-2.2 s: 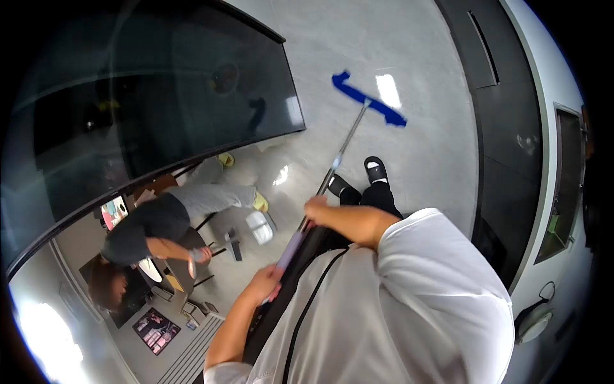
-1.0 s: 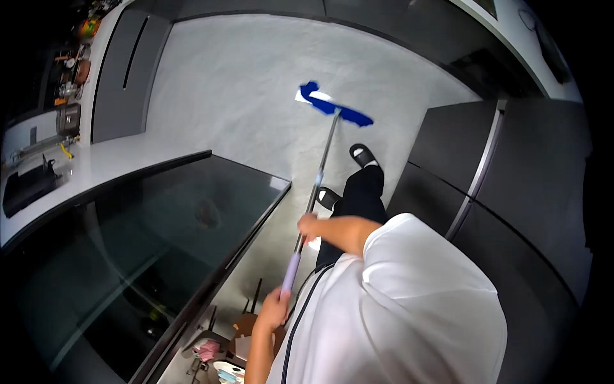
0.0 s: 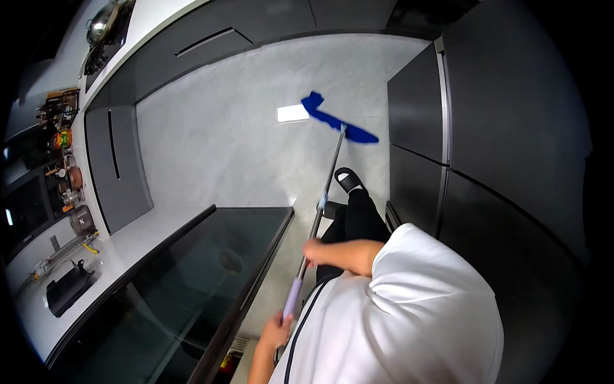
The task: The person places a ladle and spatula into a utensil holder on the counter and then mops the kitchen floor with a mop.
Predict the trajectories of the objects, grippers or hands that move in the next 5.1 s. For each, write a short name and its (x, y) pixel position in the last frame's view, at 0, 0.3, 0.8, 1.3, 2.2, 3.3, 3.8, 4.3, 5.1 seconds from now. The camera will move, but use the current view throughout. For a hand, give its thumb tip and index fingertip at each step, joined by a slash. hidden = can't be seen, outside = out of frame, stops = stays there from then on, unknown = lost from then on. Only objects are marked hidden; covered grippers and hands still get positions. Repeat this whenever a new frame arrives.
blue flat mop with lilac grip: (321, 204) (324, 171) (350, 82) (303, 208) (280, 223) (323, 242) (334, 240) (330, 280) (313, 281)
left hand: (292, 314)/(288, 309) (293, 290)/(291, 285) (335, 162)/(335, 166) (280, 323)/(282, 325) (293, 327)/(298, 329) (291, 331)/(292, 328) (302, 329)/(303, 326) (307, 362)/(307, 355) (303, 358)/(306, 355)
right hand: (304, 249)/(303, 253) (305, 219)/(305, 226) (337, 117)/(339, 119) (289, 265)/(293, 268) (303, 275)/(299, 275) (307, 273)/(309, 277) (315, 261)/(316, 265) (315, 305)/(317, 310) (314, 310)/(314, 310)

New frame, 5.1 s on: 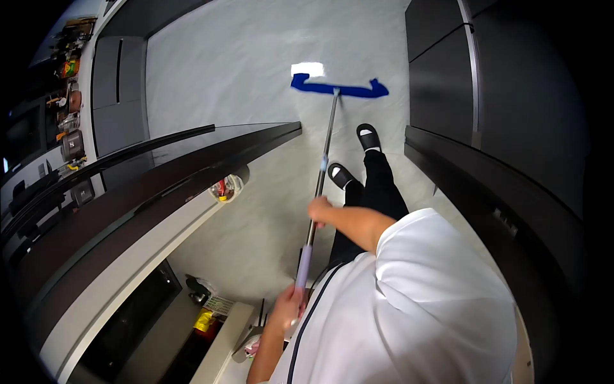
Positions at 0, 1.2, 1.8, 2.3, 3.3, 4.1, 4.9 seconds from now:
blue flat mop with lilac grip: (323, 165) (341, 190) (328, 156) (334, 127) (357, 142) (289, 211) (336, 100)
left hand: (301, 289)/(305, 287) (297, 313)/(300, 309) (299, 287)/(306, 284) (323, 247)/(326, 251) (312, 291)/(298, 260) (227, 318)/(223, 300) (283, 241)/(273, 223)
right hand: (321, 222)/(321, 222) (319, 229)/(318, 237) (312, 194)/(317, 201) (328, 173)/(330, 181) (326, 160)/(329, 164) (264, 233)/(270, 234) (309, 142)/(320, 142)

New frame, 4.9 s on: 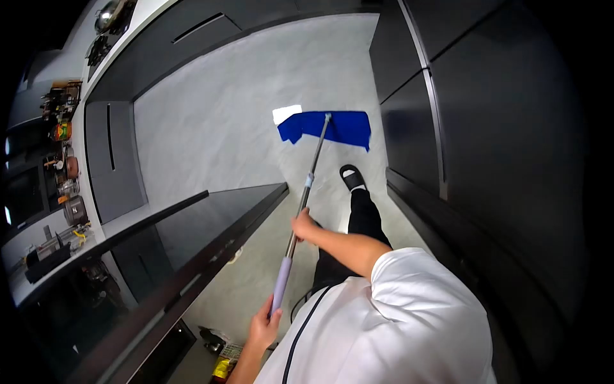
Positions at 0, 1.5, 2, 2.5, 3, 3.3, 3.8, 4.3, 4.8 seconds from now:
blue flat mop with lilac grip: (309, 181) (256, 94) outside outside (267, 18) (230, 63) (244, 184) (251, 123) (280, 132)
left hand: (280, 311)/(270, 298) (256, 196)/(248, 185) (318, 22)/(306, 24) (340, 1)/(334, 1) (234, 77)/(231, 73) (241, 133)/(231, 131) (285, 299)/(270, 287) (268, 239)/(256, 222) (262, 262)/(251, 239)
right hand: (292, 220)/(302, 216) (261, 140)/(270, 127) (318, 24)/(324, 19) (356, 15)/(359, 14) (265, 62)/(282, 49) (247, 105)/(254, 86) (277, 243)/(286, 241) (266, 175)/(274, 147) (263, 187)/(282, 164)

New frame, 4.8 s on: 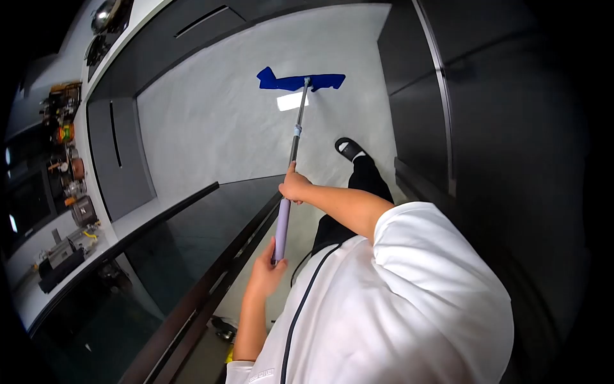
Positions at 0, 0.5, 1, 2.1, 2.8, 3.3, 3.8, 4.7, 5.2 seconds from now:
blue flat mop with lilac grip: (297, 132) (307, 208) (322, 212) (323, 203) (310, 207) (308, 209) (309, 216) (317, 223) (337, 251)
left hand: (286, 260)/(273, 238) (267, 295)/(259, 273) (274, 291)/(266, 266) (276, 293)/(268, 269) (269, 292)/(262, 269) (270, 292)/(261, 271) (272, 294)/(264, 271) (278, 293)/(267, 272) (289, 303)/(281, 287)
right hand: (281, 185)/(298, 162) (470, 299)/(495, 304) (528, 295)/(537, 354) (527, 305)/(538, 352) (531, 308)/(537, 355) (532, 305)/(539, 350) (534, 304)/(542, 350) (527, 308)/(536, 345) (495, 345)/(510, 368)

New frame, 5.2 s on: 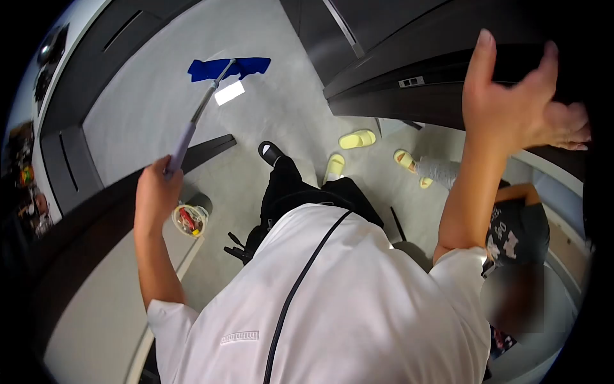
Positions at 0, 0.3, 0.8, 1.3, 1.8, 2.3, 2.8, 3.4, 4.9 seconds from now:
blue flat mop with lilac grip: (213, 87) (243, 97) (263, 95) (264, 93) (266, 89) (261, 102) (258, 106) (258, 102) (280, 134)
left hand: (177, 171)/(169, 158) (197, 167)/(188, 154) (212, 156)/(204, 141) (218, 159)/(210, 146) (210, 155)/(202, 140) (218, 164)/(210, 152) (226, 159)/(212, 144) (232, 150)/(228, 146) (317, 240)/(300, 222)
right hand: (477, 38)/(537, 45) (543, 112)/(571, 142) (540, 135)/(569, 161) (543, 140)/(570, 167) (550, 141)/(575, 166) (563, 161)/(583, 194) (565, 165)/(585, 199) (557, 163)/(581, 194) (297, 170)/(280, 163)

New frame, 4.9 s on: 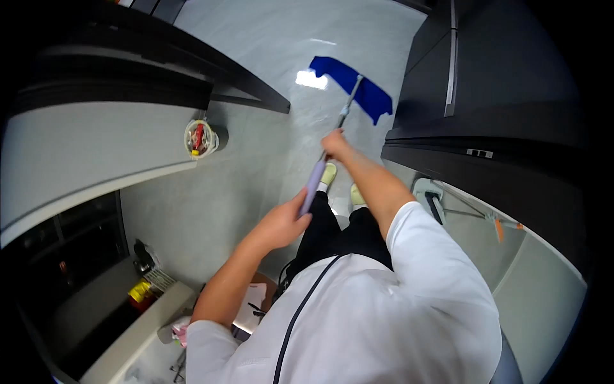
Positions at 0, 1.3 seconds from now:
blue flat mop with lilac grip: (343, 112) (307, 217)
left hand: (303, 220)/(301, 192) (271, 331)/(266, 312)
right hand: (327, 161)/(318, 145) (284, 252)/(292, 249)

